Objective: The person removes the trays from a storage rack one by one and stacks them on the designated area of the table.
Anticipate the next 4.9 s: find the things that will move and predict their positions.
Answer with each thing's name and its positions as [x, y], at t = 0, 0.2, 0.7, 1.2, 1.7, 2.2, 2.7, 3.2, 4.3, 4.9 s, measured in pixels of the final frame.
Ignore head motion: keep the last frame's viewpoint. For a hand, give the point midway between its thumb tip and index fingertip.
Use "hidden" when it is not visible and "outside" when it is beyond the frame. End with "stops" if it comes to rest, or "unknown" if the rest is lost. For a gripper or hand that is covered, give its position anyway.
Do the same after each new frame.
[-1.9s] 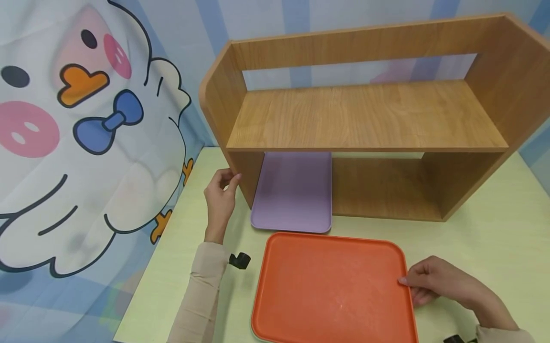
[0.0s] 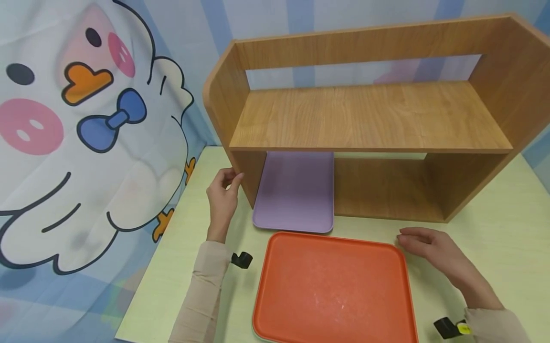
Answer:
right hand: [389, 229] [385, 223] [365, 217] [351, 214] [338, 214] [331, 214] [328, 213] [325, 217] [326, 214] [327, 207]

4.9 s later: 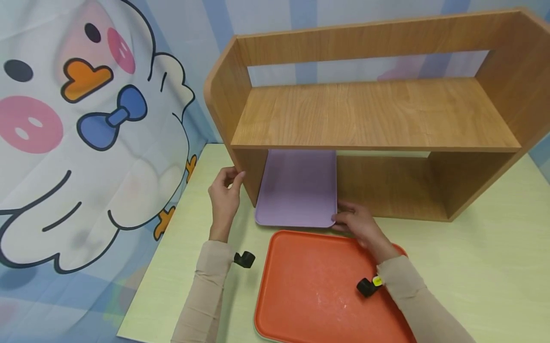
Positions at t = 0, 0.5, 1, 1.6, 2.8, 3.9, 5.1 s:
purple tray: [299, 181] [302, 179] [310, 181] [326, 186] [333, 216] [334, 240] [338, 271]
right hand: [330, 206] [336, 205] [348, 205] [368, 206] [387, 215] [388, 217] [383, 221]

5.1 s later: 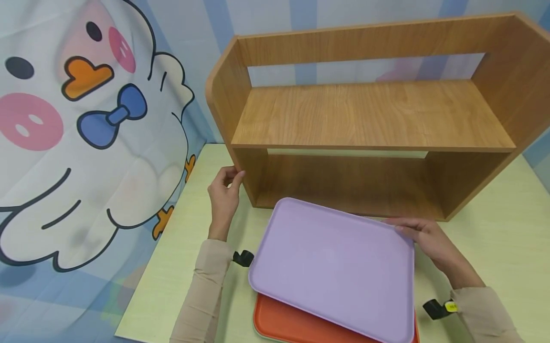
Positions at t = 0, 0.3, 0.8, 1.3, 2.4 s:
purple tray: [337, 270] [339, 277] [339, 286] [339, 288] hidden
right hand: [382, 220] [379, 222] [375, 226] [372, 228] unknown

